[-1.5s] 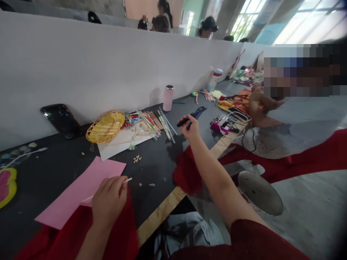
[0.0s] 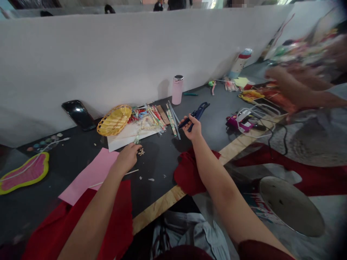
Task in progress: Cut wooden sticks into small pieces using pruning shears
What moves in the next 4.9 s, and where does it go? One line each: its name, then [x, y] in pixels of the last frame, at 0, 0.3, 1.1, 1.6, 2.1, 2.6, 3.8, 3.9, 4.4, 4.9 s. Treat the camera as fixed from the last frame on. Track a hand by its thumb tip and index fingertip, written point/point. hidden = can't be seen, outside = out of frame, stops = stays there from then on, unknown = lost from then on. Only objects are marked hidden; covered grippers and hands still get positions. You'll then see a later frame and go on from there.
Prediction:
blue-handled cutter: [196, 115] [193, 114] [192, 114] [187, 115] [131, 137] [125, 148] [126, 150] stops
thin wooden stick: [114, 179] [114, 179] [114, 179] [113, 178] [109, 159] [111, 155] [110, 160] [110, 160] [109, 162] [107, 163]
left hand: [135, 152]/[143, 147] [134, 152]/[143, 148] [138, 153]/[148, 151] [129, 171]/[130, 167] [117, 152]/[120, 149] [121, 147]/[123, 148] [119, 150]/[122, 153] [119, 150]/[122, 153] [119, 151]/[122, 152] [117, 152]/[121, 158]
right hand: [189, 116]/[190, 115] [186, 117]/[188, 115] [183, 119]/[186, 116] [181, 120]/[183, 118] [144, 150]/[143, 132] [141, 158]/[139, 142] [142, 160]/[138, 146] stops

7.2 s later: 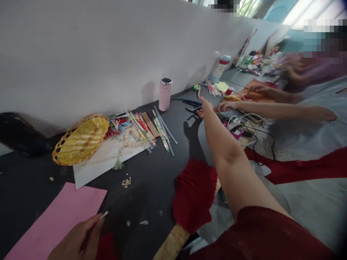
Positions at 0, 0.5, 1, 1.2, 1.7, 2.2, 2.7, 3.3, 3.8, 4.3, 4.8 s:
red and white pruning shears: hidden hidden [175, 155] [117, 192] [95, 212] [89, 218] [94, 195] [135, 158] [121, 178] [113, 189] [112, 190]
thin wooden stick: hidden [73, 244] [66, 254] [67, 256] [73, 250] [64, 257] [59, 241] [50, 250] [52, 247] [53, 246] [53, 244]

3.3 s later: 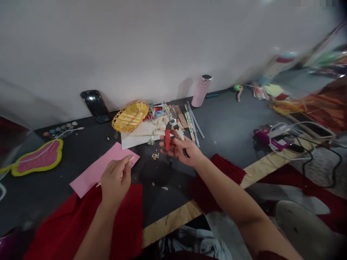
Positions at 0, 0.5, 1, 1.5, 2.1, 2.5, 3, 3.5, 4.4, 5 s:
red and white pruning shears: [171, 134] [156, 148] [149, 155] [148, 155] [148, 156] [148, 155] [149, 155] [148, 157] [147, 158] [150, 159]
left hand: [130, 164]/[132, 157] [127, 164]/[129, 158] [125, 162]/[128, 158] [126, 162]/[129, 160] [128, 162]/[132, 161] [130, 162]/[133, 162] [131, 162]/[135, 160] [131, 162]/[135, 164] stops
right hand: [174, 141]/[170, 134] [164, 159]/[156, 152] [161, 167]/[151, 158] [162, 167]/[151, 158] [162, 166]/[152, 160] [163, 166]/[152, 158] [164, 165]/[153, 157] [163, 168]/[152, 161] [158, 168]/[151, 154] [162, 168]/[154, 151]

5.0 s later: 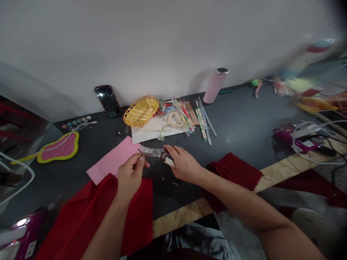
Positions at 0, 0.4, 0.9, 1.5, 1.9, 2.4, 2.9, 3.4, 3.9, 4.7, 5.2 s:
red and white pruning shears: [160, 154] [161, 153] [161, 154] [162, 152] [162, 152] [162, 152] [162, 153] [162, 152] [164, 151] [175, 136] [172, 137]
thin wooden stick: [134, 165] [134, 165] [134, 166] [133, 166] [133, 166] [134, 165] [134, 166] [133, 165] [135, 165] [128, 151] [130, 150]
pink paper sheet: [113, 160] [113, 160] [113, 160] [113, 160] [113, 160] [113, 160] [113, 160] [113, 160] [113, 160] [117, 154] [122, 147]
left hand: [144, 158]/[146, 157] [143, 159]/[147, 159] [143, 159]/[147, 163] [143, 159]/[146, 159] [143, 159]/[145, 158] [143, 158]/[143, 157] [143, 159]/[145, 160] [143, 158]/[146, 160] [144, 157]/[146, 157] [128, 162]/[130, 152] [135, 151]/[139, 143]
right hand: [172, 164]/[164, 147] [171, 162]/[164, 143] [173, 163]/[164, 145] [172, 161]/[165, 141] [173, 162]/[165, 145] [173, 160]/[165, 142] [171, 161]/[164, 143] [172, 160]/[165, 144] [174, 160]/[165, 144] [179, 146]/[176, 129] [177, 147]/[174, 130]

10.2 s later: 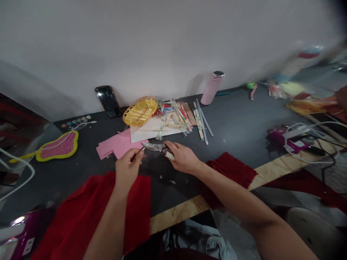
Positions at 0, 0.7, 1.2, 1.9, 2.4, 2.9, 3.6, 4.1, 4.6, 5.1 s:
left hand: [141, 153]/[143, 154] [142, 154]/[144, 156] [143, 153]/[143, 153] [142, 153]/[143, 154] [144, 153]/[145, 156] [145, 154]/[147, 156] [146, 154]/[148, 156] [146, 153]/[147, 155] [146, 154]/[147, 157] [146, 154]/[147, 160]
right hand: [170, 157]/[164, 143] [169, 158]/[163, 143] [169, 157]/[164, 140] [170, 157]/[165, 152] [171, 158]/[163, 149] [166, 158]/[163, 150] [169, 159]/[163, 143] stops

